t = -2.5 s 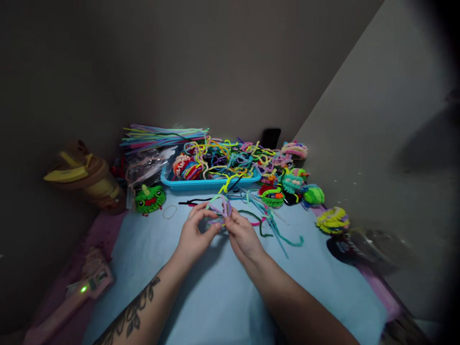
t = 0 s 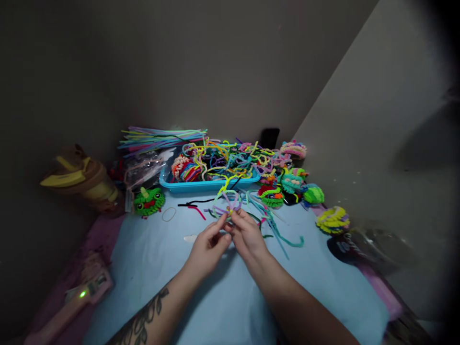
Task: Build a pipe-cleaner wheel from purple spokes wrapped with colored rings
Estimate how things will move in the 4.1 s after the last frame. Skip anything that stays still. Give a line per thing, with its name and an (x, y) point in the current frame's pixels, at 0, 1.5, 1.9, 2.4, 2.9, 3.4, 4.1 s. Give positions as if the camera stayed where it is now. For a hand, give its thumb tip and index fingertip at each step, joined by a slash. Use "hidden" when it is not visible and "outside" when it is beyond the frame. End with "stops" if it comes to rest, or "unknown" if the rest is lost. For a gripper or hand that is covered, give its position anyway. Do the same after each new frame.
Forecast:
purple and mint pipe-cleaner wheel: (228, 204) (225, 207) (224, 207) (223, 211) (220, 212) stops
left hand: (231, 235)/(227, 214) (234, 241)/(227, 215) (235, 238)/(228, 215) (217, 225)/(215, 218) (215, 224)/(217, 225) (220, 228)/(222, 229) (215, 225)/(216, 222)
right hand: (230, 212)/(232, 213) (229, 213)/(230, 212) (228, 213)/(229, 212) (225, 216)/(224, 215) (221, 218)/(222, 222) (224, 217)/(227, 226) (226, 216)/(226, 222)

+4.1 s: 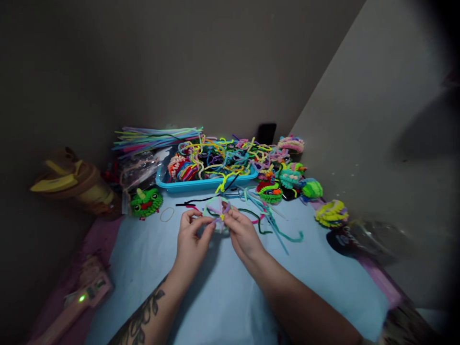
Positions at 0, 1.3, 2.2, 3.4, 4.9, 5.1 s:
left hand: (213, 224)/(215, 221) (214, 221)/(214, 228) (202, 219)/(205, 219) (212, 221)/(212, 224) (216, 227)/(215, 232) (214, 228)/(218, 225)
right hand: (224, 215)/(224, 220) (228, 213)/(225, 208) (220, 230)/(213, 231) (219, 226)/(217, 230) stops

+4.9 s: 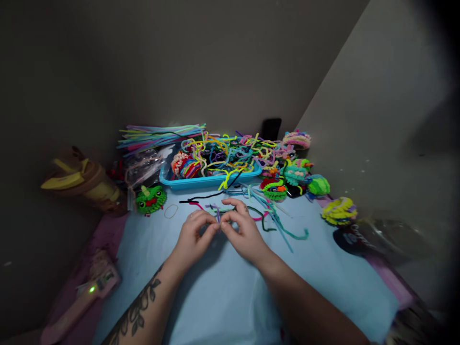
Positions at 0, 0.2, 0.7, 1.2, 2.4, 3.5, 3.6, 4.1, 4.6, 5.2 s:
purple and mint pipe-cleaner wheel: (219, 217) (220, 216) (213, 210) (213, 209) (217, 220) (219, 236) (219, 238) (217, 236) (219, 232) (218, 218)
left hand: (218, 224)/(218, 229) (217, 225)/(221, 222) (198, 209)/(197, 207) (203, 212)/(207, 206) (206, 219)/(205, 215) (214, 219)/(212, 230) (213, 218)/(211, 228) (211, 217)/(209, 225) (210, 216)/(211, 222) (216, 223)/(216, 224)
right hand: (224, 223)/(222, 227) (224, 222)/(220, 226) (230, 214)/(229, 207) (228, 210)/(226, 200) (230, 218)/(229, 217) (224, 214)/(228, 222) (223, 215)/(227, 223) (223, 213)/(226, 221) (225, 216)/(226, 216) (223, 219)/(222, 217)

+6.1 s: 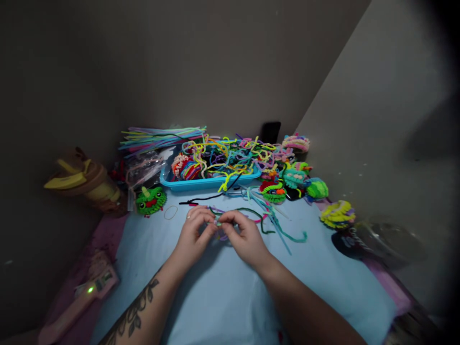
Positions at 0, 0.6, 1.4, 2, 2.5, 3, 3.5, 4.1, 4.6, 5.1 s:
purple and mint pipe-cleaner wheel: (219, 227) (220, 230) (218, 238) (218, 240) (219, 240) (214, 249) (220, 213) (209, 208) (209, 209) (217, 212)
left hand: (217, 223)/(216, 227) (217, 224)/(215, 229) (214, 224)/(210, 225) (217, 224)/(214, 226) (215, 225)/(216, 229) (216, 222)/(214, 222) (199, 207)/(210, 210) (220, 223)/(218, 219) (220, 224)/(220, 229) (222, 229)/(218, 233)
right hand: (224, 223)/(219, 224) (226, 224)/(213, 223) (222, 224)/(213, 224) (222, 223)/(215, 225) (222, 223)/(217, 227) (217, 229)/(223, 233) (234, 211)/(235, 213) (222, 215)/(225, 217) (218, 224)/(219, 222) (217, 230)/(221, 230)

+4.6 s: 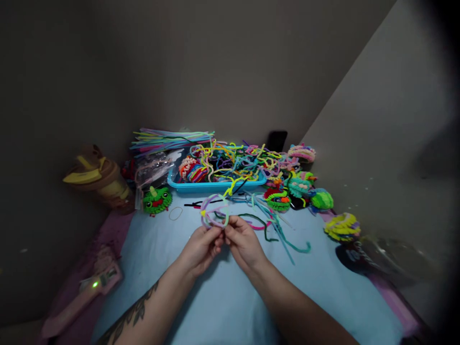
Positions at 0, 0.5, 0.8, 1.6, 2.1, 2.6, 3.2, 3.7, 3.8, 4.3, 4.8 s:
purple and mint pipe-cleaner wheel: (216, 212) (223, 215) (220, 214) (221, 212) (222, 213) (224, 215) (224, 213) (225, 215) stops

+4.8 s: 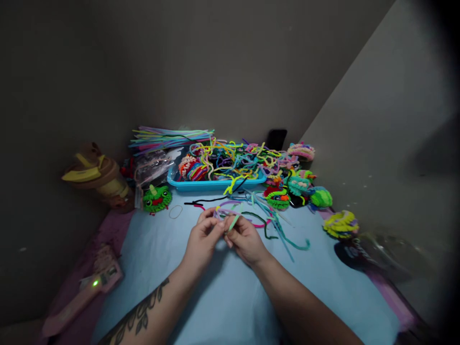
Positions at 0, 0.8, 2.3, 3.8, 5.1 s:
purple and mint pipe-cleaner wheel: (228, 214) (220, 210) (219, 206) (215, 223) (211, 214)
left hand: (223, 222)/(227, 233) (218, 220)/(219, 222) (222, 223)/(220, 223) (225, 223)/(223, 225) (224, 229)/(225, 227)
right hand: (227, 229)/(226, 231) (225, 226)/(227, 232) (229, 222)/(228, 219) (226, 222)/(225, 225) (220, 223)/(218, 227)

